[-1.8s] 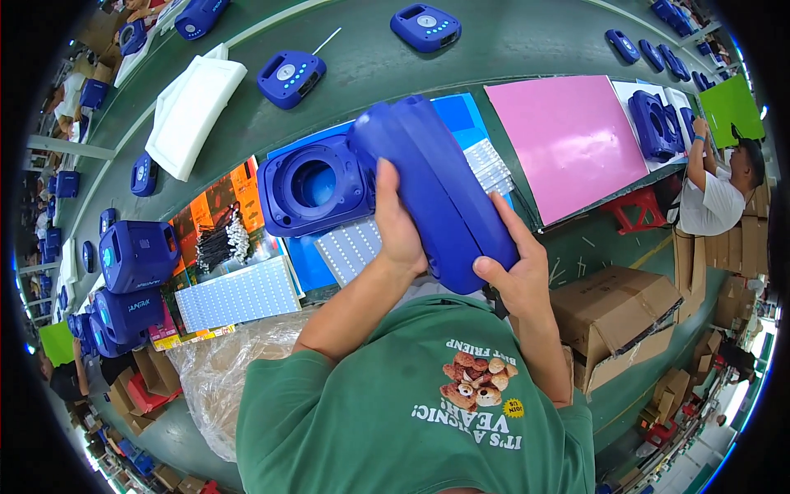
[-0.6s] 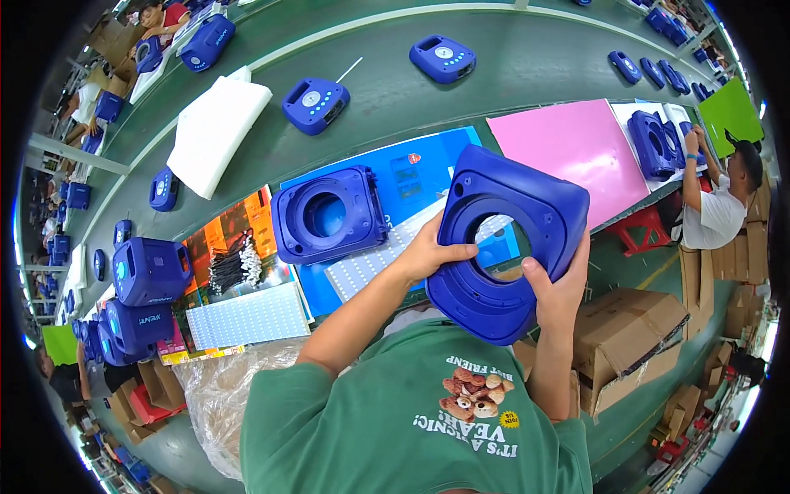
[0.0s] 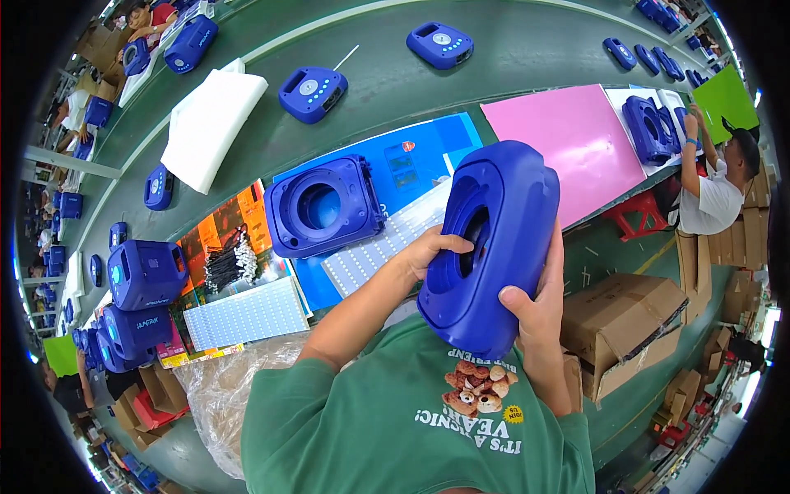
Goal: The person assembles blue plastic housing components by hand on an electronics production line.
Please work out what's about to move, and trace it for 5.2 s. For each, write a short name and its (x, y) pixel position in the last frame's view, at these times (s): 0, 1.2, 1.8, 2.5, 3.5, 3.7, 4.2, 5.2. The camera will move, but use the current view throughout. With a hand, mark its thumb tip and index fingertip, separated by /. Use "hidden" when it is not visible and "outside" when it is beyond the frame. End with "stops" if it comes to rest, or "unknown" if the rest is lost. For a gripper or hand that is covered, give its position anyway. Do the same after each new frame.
blue plastic speaker housing: (491, 249) (474, 240) (474, 228) (477, 233) (493, 196) (493, 207) (472, 233) (451, 239)
left hand: (470, 245)/(484, 229) (442, 246)/(424, 190) (429, 245)/(407, 186) (468, 265)/(434, 147) (479, 217)/(429, 169) (457, 202)/(443, 180) (456, 215)/(431, 163) (408, 233)/(391, 172)
right hand: (506, 285)/(550, 213) (489, 238)/(556, 164) (520, 282)/(518, 222) (467, 280)/(470, 237) (459, 252)/(477, 216) (454, 257)/(468, 215) (463, 216)/(503, 146) (519, 279)/(524, 200)

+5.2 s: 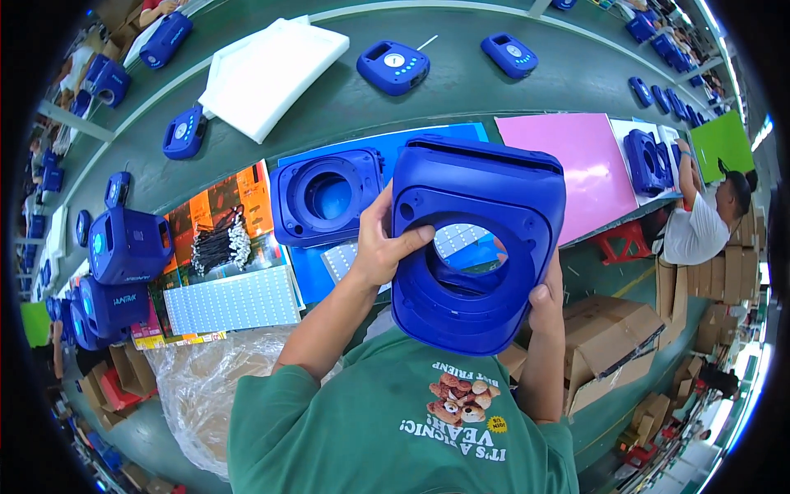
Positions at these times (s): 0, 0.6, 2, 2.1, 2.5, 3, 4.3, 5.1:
blue plastic speaker housing: (475, 245) (491, 255) (585, 193) (593, 199) (599, 206) (606, 173) (643, 165) (643, 165)
blue plastic speaker housing: (327, 198) (327, 198) (327, 198) (327, 198) (327, 198) (327, 198) (328, 203) (445, 262)
left hand: (435, 233)/(420, 170) (469, 231)/(473, 207) (528, 177)/(508, 149) (540, 189)/(531, 152) (543, 207)/(546, 174) (500, 166)/(485, 136) (335, 245)/(331, 217) (417, 235)/(436, 194)
right hand: (541, 288)/(540, 215) (522, 293)/(535, 197) (582, 226)/(567, 198) (590, 218)/(587, 182) (583, 228)/(566, 176) (612, 199)/(598, 193) (584, 220)/(589, 219) (408, 282)/(420, 181)

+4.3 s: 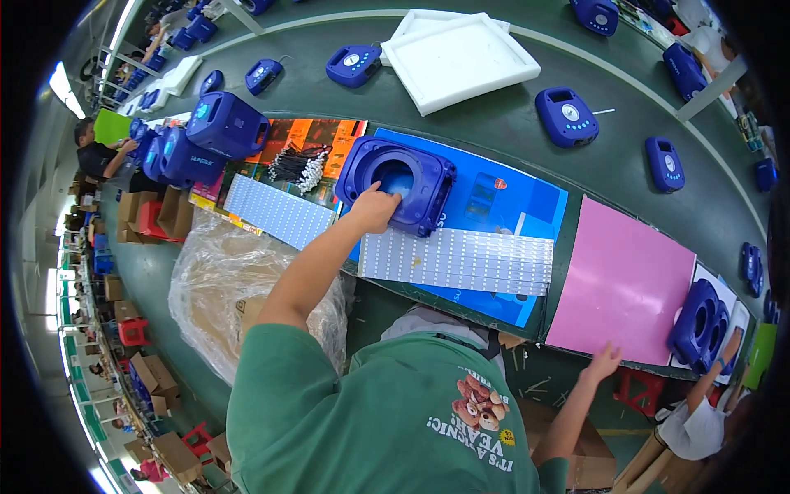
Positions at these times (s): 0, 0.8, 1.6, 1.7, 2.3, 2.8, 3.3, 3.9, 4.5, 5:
blue plastic speaker housing: (395, 184) (400, 276) (400, 253) (392, 251) (360, 226) (390, 229) (405, 224) (426, 225) (428, 239) (427, 244)
left hand: (383, 220)/(394, 197) (408, 244)/(457, 224) (395, 210)/(445, 215) (395, 216)/(438, 218) (360, 196)/(403, 186) (386, 205)/(429, 194) (390, 200)/(429, 186) (412, 192)/(453, 189) (424, 201)/(465, 201) (435, 213)/(471, 214)
right hand: (611, 340)/(618, 343) (377, 273)/(430, 203) (427, 311)/(473, 272) (435, 304)/(473, 269) (403, 327)/(431, 287) (415, 320)/(453, 282) (419, 319)/(472, 285) (449, 357)/(485, 314) (464, 319)/(474, 305) (466, 326)/(469, 315)

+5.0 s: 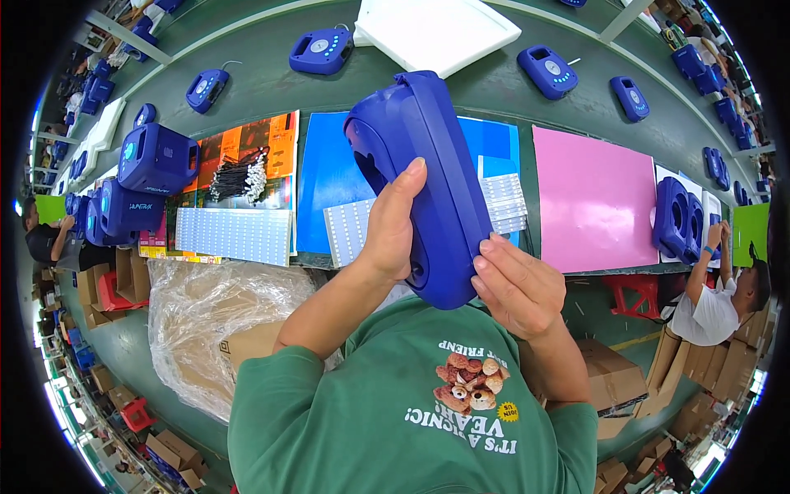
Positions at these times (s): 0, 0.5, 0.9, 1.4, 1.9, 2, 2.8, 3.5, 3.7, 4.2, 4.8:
blue plastic speaker housing: (423, 188) (426, 193) (426, 188) (426, 190) (425, 190) (422, 188) (426, 186) (425, 174) (433, 181) (468, 231) (468, 206)
left hand: (414, 160)/(449, 155) (421, 161)/(456, 165) (420, 156)/(456, 161) (420, 158)/(456, 158) (417, 158)/(448, 156) (413, 158)/(446, 155) (419, 158)/(453, 155) (401, 140)/(441, 138) (409, 151)/(447, 146) (447, 202)/(486, 212) (438, 238)/(439, 233)
right hand: (479, 272)/(483, 257) (475, 272)/(481, 258) (475, 268)/(482, 253) (475, 264)/(479, 250) (472, 263)/(476, 248) (470, 259)/(474, 244) (442, 298)/(467, 233) (455, 329)/(464, 271) (500, 335)/(500, 283) (569, 166)/(565, 121) (539, 223)/(524, 173)

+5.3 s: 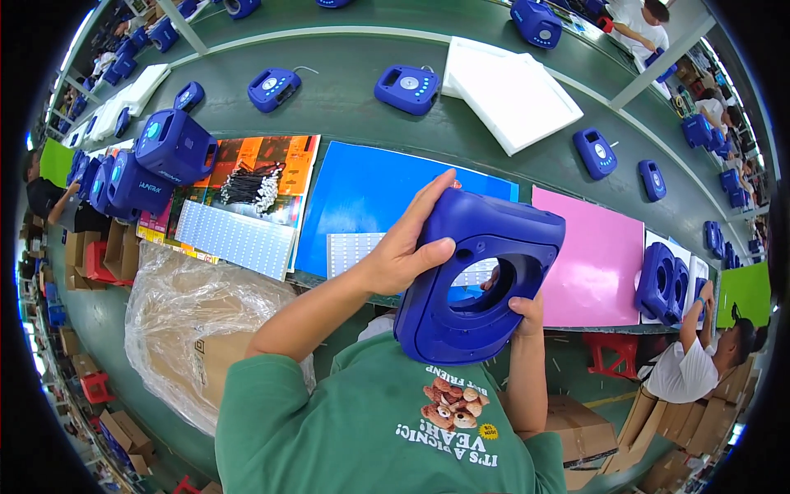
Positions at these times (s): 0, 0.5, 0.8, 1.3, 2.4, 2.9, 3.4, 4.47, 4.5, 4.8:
blue plastic speaker housing: (476, 274) (493, 261) (474, 258) (499, 263) (522, 250) (499, 260) (511, 281) (486, 280) (486, 280) (496, 264)
left hand: (453, 240)/(453, 175) (483, 211)/(488, 178) (552, 268)/(561, 208) (431, 158)/(446, 163) (494, 259)/(476, 191) (479, 266)/(466, 197) (479, 288)/(468, 203) (429, 262)/(452, 218) (427, 263)/(450, 216) (463, 262)/(470, 230)
right hand: (515, 299)/(509, 259) (512, 301)/(540, 252) (496, 299)/(542, 245) (526, 310)/(537, 266) (464, 309)/(468, 274) (449, 327)/(475, 252) (439, 297)/(490, 209) (565, 309)/(516, 274) (564, 308)/(515, 273) (562, 278)/(542, 250)

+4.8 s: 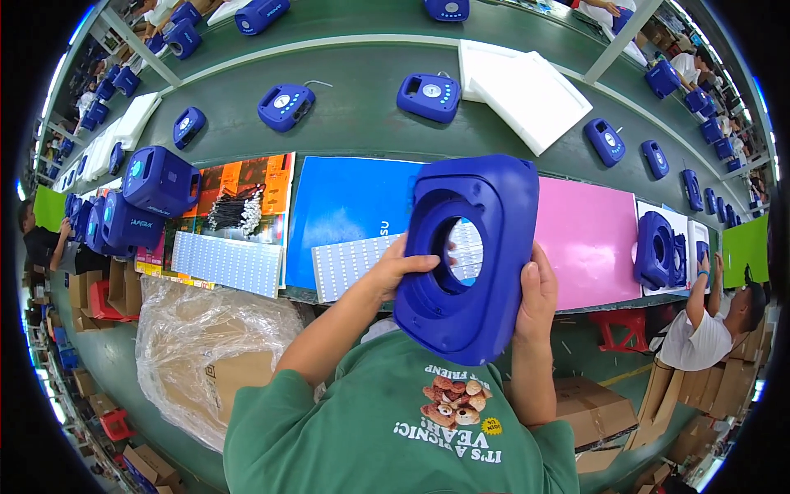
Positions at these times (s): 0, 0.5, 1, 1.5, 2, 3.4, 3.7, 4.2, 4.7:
blue plastic speaker housing: (469, 257) (472, 274) (478, 302) (521, 309) (513, 317) (464, 316) (464, 309) stops
left hand: (435, 259)/(443, 226) (444, 276)/(465, 253) (444, 298)/(462, 262) unknown
right hand: (537, 263)/(516, 236) (517, 283)/(533, 240) (547, 236)/(549, 211) (560, 271)/(558, 226) (548, 280)/(543, 230) (490, 273)/(492, 229) (491, 271)/(494, 221) (494, 267)/(496, 220) (487, 268)/(496, 218)

